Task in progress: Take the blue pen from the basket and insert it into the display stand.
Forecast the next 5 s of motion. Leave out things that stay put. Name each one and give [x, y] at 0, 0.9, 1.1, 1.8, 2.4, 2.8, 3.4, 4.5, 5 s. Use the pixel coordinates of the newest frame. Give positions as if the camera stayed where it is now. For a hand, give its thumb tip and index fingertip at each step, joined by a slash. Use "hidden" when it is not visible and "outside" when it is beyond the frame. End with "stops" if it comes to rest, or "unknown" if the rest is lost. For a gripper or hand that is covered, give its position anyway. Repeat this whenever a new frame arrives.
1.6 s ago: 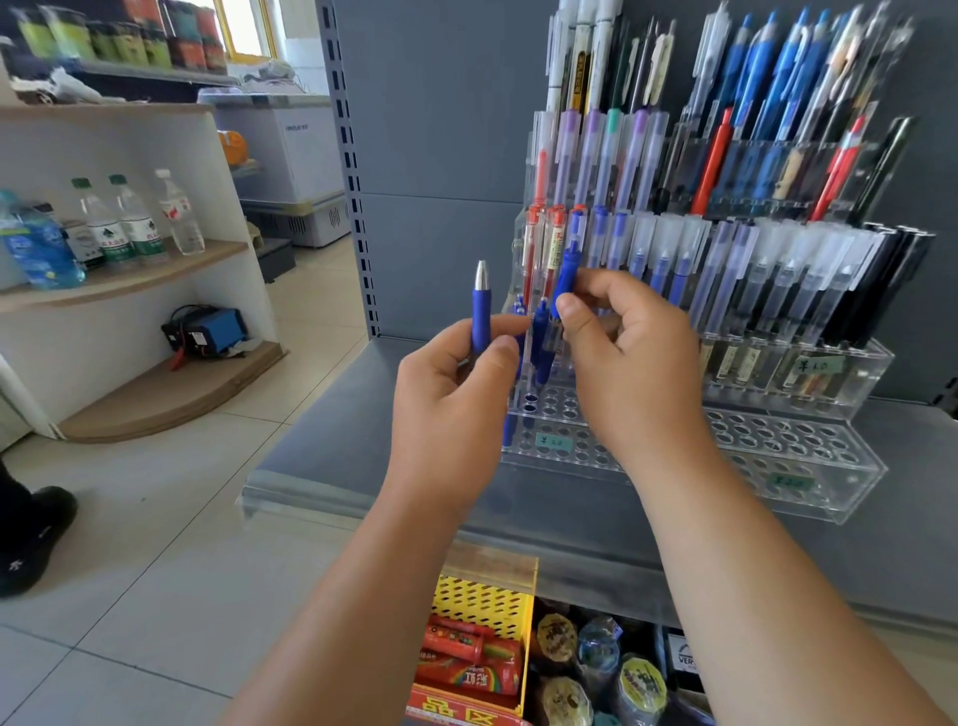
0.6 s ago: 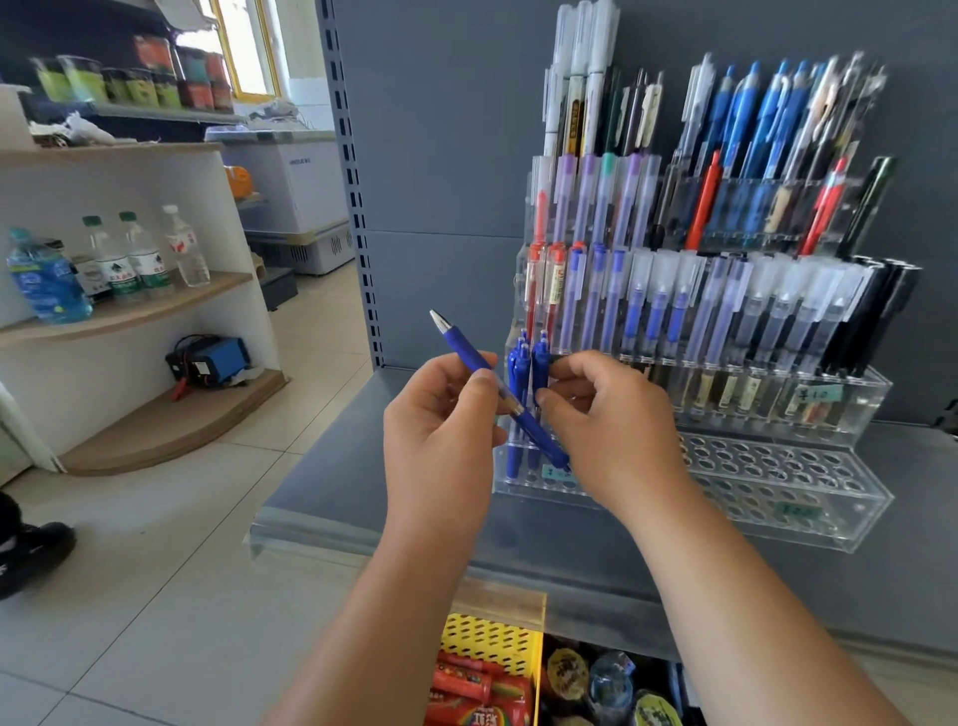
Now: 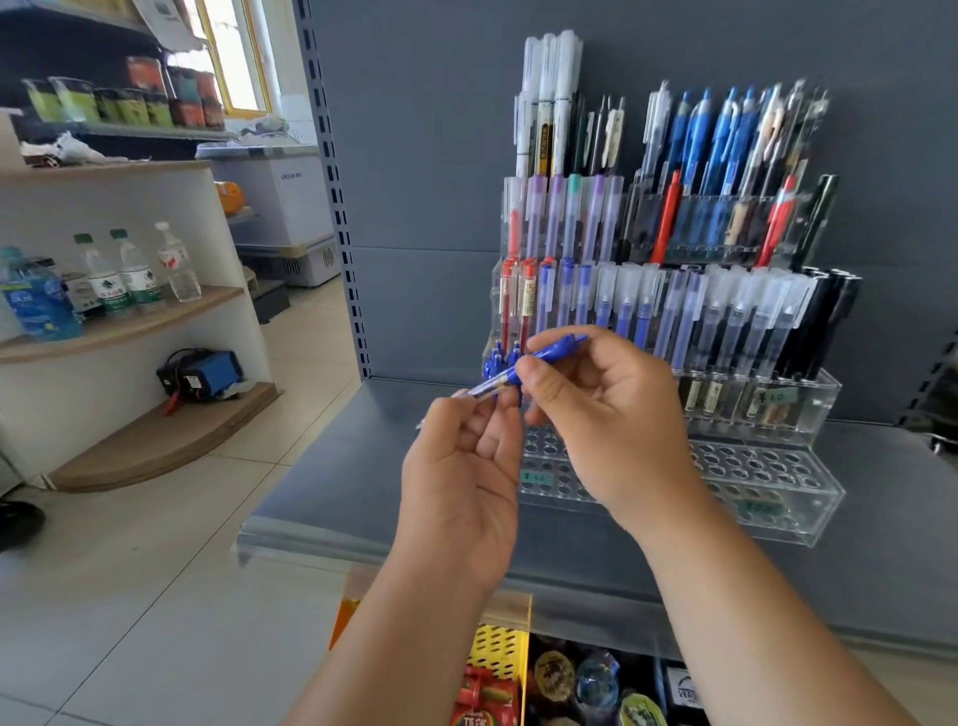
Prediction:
blue retractable pen: [506, 377] [536, 371] [531, 379] [518, 407] stops
left hand: [483, 392]/[492, 384] [476, 430]/[492, 415] [474, 426]/[489, 411] [467, 428]/[483, 408] [463, 429]/[479, 406] [473, 448]/[497, 433] outside outside outside
right hand: [524, 357]/[525, 355] [544, 339]/[531, 350] [532, 352]/[520, 355] [507, 384]/[515, 373] [506, 404]/[516, 390] [523, 434]/[520, 414] outside outside outside

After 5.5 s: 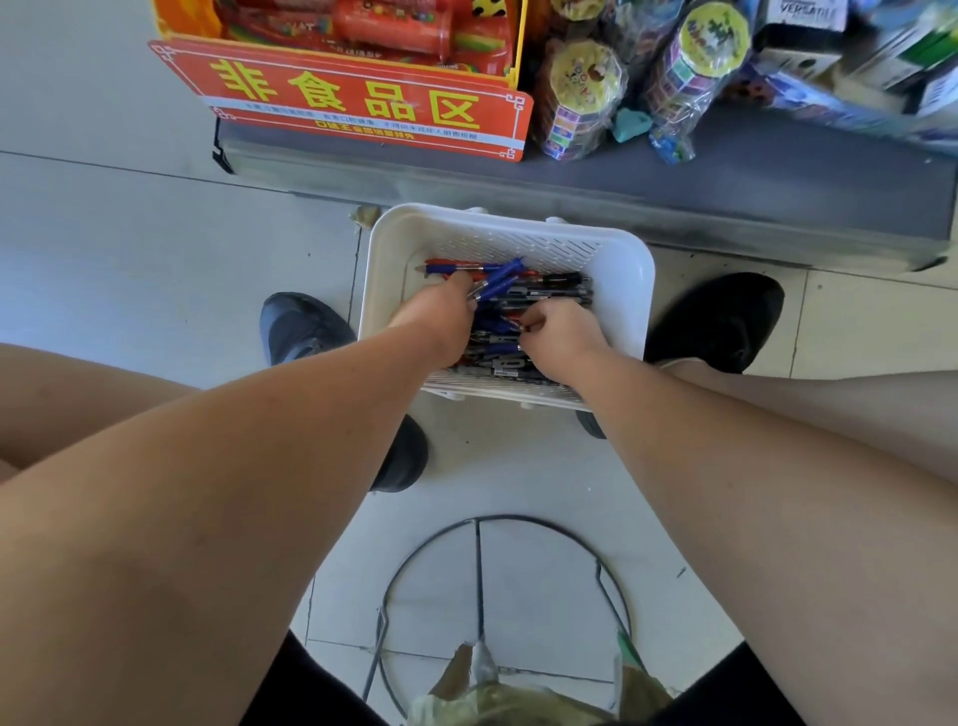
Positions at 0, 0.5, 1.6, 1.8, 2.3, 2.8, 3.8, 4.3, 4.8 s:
blue retractable pen: hidden [524, 317] [507, 302] [497, 307] [490, 322] outside hidden hidden hidden
blue retractable pen: [482, 295] [477, 306] [454, 293] [445, 287] [467, 271] outside hidden hidden hidden
blue retractable pen: [476, 290] [468, 301] [441, 286] [429, 284] [446, 262] outside hidden hidden hidden
left hand: [471, 294]/[470, 283] [464, 313]/[460, 308] [470, 295]/[455, 322] [460, 291]/[451, 321] [489, 284]/[487, 304] outside unknown
right hand: [524, 333]/[514, 321] [526, 358]/[511, 342] [566, 308]/[541, 333] [555, 324]/[530, 319] [512, 357]/[484, 355] outside unknown

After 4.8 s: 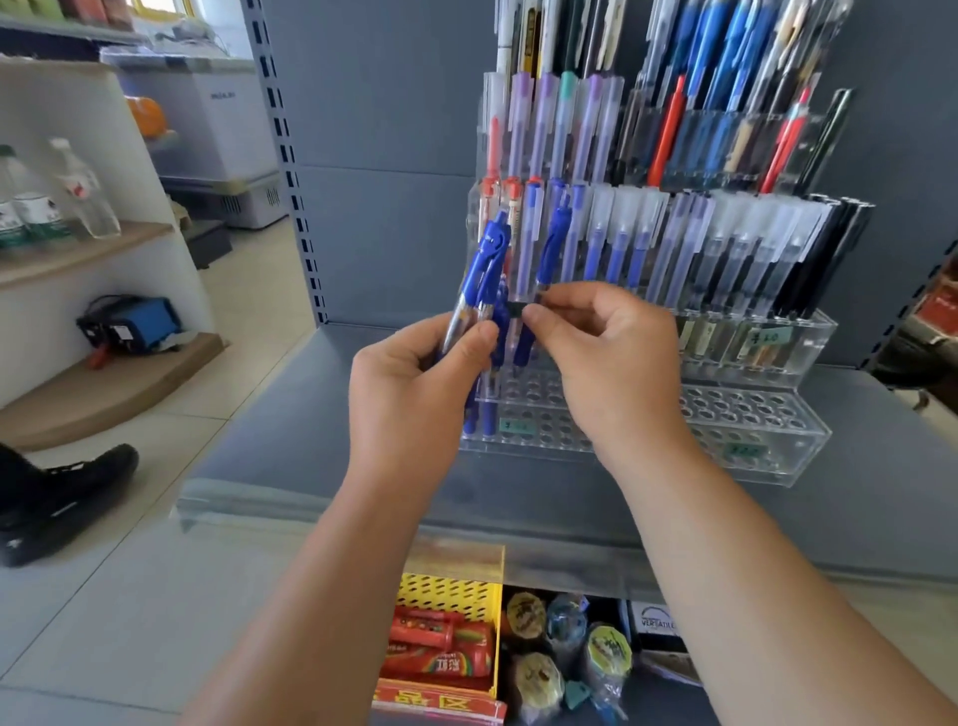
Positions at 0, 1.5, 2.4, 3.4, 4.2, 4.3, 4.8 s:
blue retractable pen: [540, 284] [517, 318] [517, 336] hidden hidden hidden hidden
blue retractable pen: [481, 307] [476, 322] [476, 320] [518, 331] [521, 339] [516, 344] [517, 335]
blue retractable pen: [464, 304] [451, 331] [459, 327] [491, 321] [492, 313] [486, 314] [497, 328]
left hand: [493, 317]/[515, 318] [477, 333]/[492, 347] [476, 334]/[492, 347] [513, 340]/[528, 337] [474, 334]/[505, 320] [465, 337]/[502, 323] [465, 345]/[514, 337]
right hand: [531, 305]/[540, 292] [513, 338]/[520, 332] [511, 342]/[520, 343] [527, 288]/[504, 292] [524, 316]/[520, 302] [518, 326]/[514, 312] [512, 288]/[495, 283]

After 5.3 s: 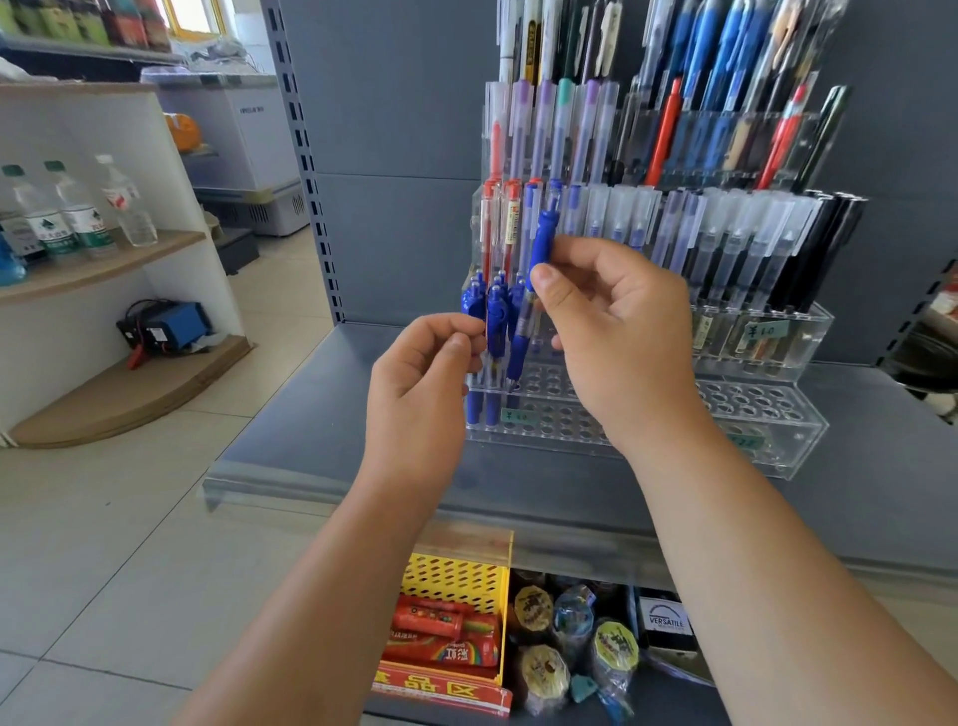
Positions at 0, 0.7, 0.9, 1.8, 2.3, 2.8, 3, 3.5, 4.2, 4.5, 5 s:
blue retractable pen: [531, 295] [521, 323] [517, 335] [546, 436] stops
left hand: [457, 340]/[488, 331] [456, 347]/[489, 339] [455, 346]/[487, 338] [479, 606]/[509, 607] outside outside outside outside outside outside outside
right hand: [542, 267]/[534, 246] [525, 300]/[522, 284] [521, 320]/[516, 304] [559, 597]/[547, 571] outside outside outside outside outside outside outside

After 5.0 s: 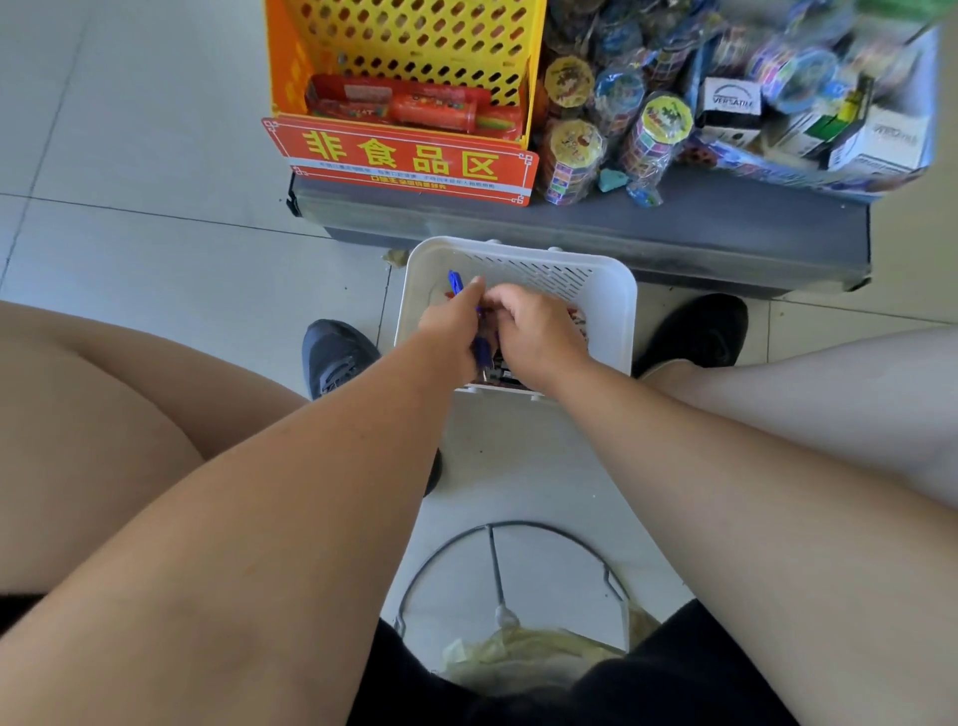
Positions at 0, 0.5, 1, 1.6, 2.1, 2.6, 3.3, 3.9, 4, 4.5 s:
blue retractable pen: hidden [501, 332] [510, 332] [503, 298] [512, 285] [528, 240] hidden hidden hidden hidden
blue retractable pen: [479, 337] [464, 327] [464, 317] [476, 320] [463, 288] [501, 230] hidden hidden hidden hidden
blue retractable pen: [460, 296] [442, 301] [453, 307] [466, 299] [455, 284] [484, 219] hidden hidden hidden hidden
left hand: [482, 282]/[490, 309] [460, 288]/[469, 312] [473, 304]/[476, 321] [481, 302]/[484, 314] [469, 280]/[477, 292] [544, 234]/[536, 240] unknown
right hand: [500, 307]/[478, 310] [514, 327]/[516, 320] [535, 336]/[526, 338] [516, 292]/[509, 306] [542, 252]/[525, 256] [575, 169]/[550, 174] unknown

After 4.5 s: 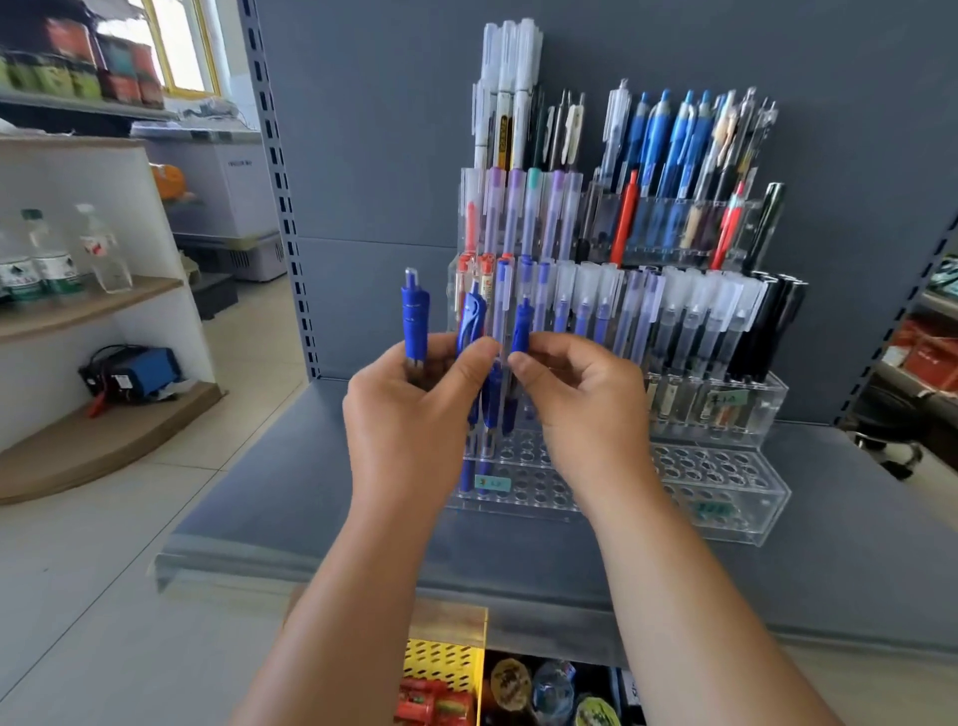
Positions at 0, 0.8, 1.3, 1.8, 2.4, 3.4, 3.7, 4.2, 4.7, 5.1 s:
blue retractable pen: [515, 367] [508, 386] [511, 391] hidden hidden hidden hidden hidden hidden hidden
blue retractable pen: [470, 352] [475, 388] [477, 427] [526, 435] [535, 426] [525, 375] [526, 377] [520, 389] hidden hidden
blue retractable pen: [415, 352] [423, 381] [432, 378] [465, 381] [494, 397] [492, 394] [492, 394] [509, 400] [518, 412] [535, 375]
left hand: [486, 336]/[481, 351] [491, 366]/[491, 381] [496, 370]/[494, 369] [544, 389]/[502, 404] [535, 395]/[528, 404] [504, 382]/[510, 376] [491, 373]/[516, 371] [505, 383]/[524, 373] [521, 387]/[543, 388] [487, 384]/[521, 380]
right hand: [512, 350]/[522, 336] [506, 380]/[508, 384] [506, 392]/[521, 391] [524, 367]/[504, 373] [539, 355]/[513, 359] [537, 347]/[516, 326] [533, 346]/[512, 342] [514, 380]/[510, 383] [516, 361]/[509, 355] [531, 352]/[529, 329]

